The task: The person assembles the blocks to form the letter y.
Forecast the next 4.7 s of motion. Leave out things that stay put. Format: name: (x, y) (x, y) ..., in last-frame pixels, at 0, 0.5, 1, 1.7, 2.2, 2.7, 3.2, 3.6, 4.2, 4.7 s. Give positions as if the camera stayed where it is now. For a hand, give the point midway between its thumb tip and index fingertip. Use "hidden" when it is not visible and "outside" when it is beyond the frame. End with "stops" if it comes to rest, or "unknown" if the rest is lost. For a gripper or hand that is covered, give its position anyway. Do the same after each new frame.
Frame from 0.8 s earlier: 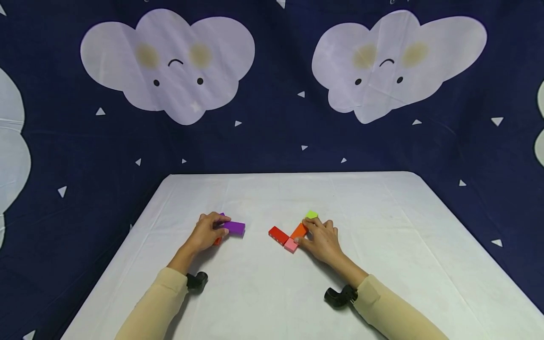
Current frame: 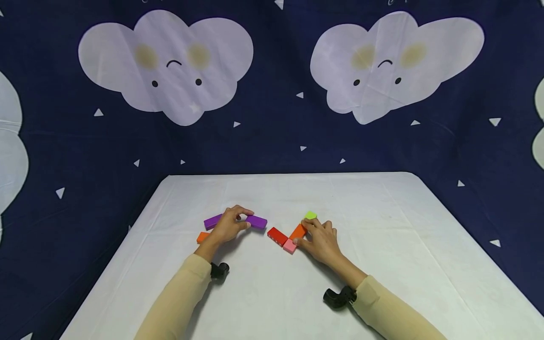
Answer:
left hand: (252, 219) (256, 222) (256, 222) (256, 220) (257, 222) (259, 220) (261, 218) (262, 218) (262, 216) (243, 209)

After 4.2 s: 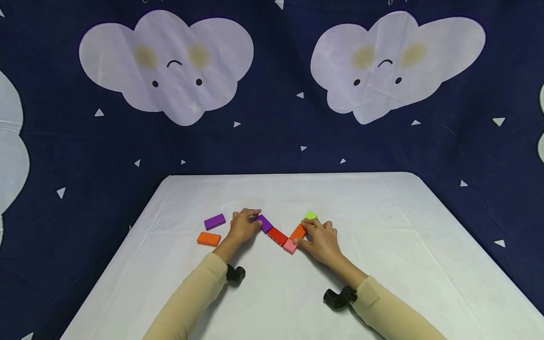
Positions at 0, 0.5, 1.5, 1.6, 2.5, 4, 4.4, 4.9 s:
purple rectangular block: (215, 221) (215, 221) (215, 220) (215, 220) (219, 219) (272, 257) (277, 260) (279, 261)
left hand: (262, 217) (243, 209) (212, 219) (212, 220) (217, 219) (273, 260) (279, 264) (278, 264)

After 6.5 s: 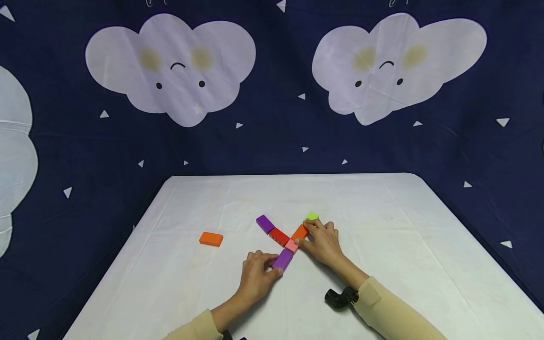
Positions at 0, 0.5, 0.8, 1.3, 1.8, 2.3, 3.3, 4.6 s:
orange rectangular block: (211, 239) (211, 239) (211, 239) (211, 239) (211, 239) (211, 239) (211, 239) (237, 253)
left hand: (281, 264) (283, 264) (282, 264) (255, 247) (222, 234) (209, 234) (209, 238) (235, 256)

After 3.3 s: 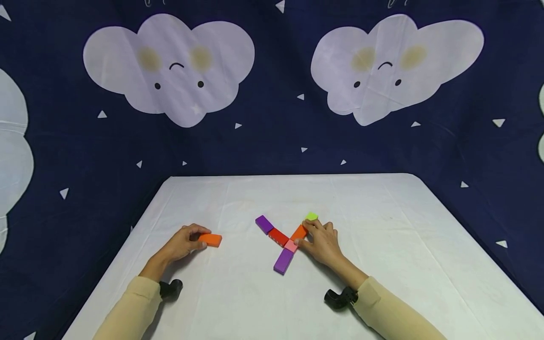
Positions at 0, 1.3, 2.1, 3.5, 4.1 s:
orange rectangular block: (210, 240) (236, 254) (256, 272) (263, 280) (263, 281)
left hand: (208, 239) (235, 257) (256, 277) (261, 279) (262, 282)

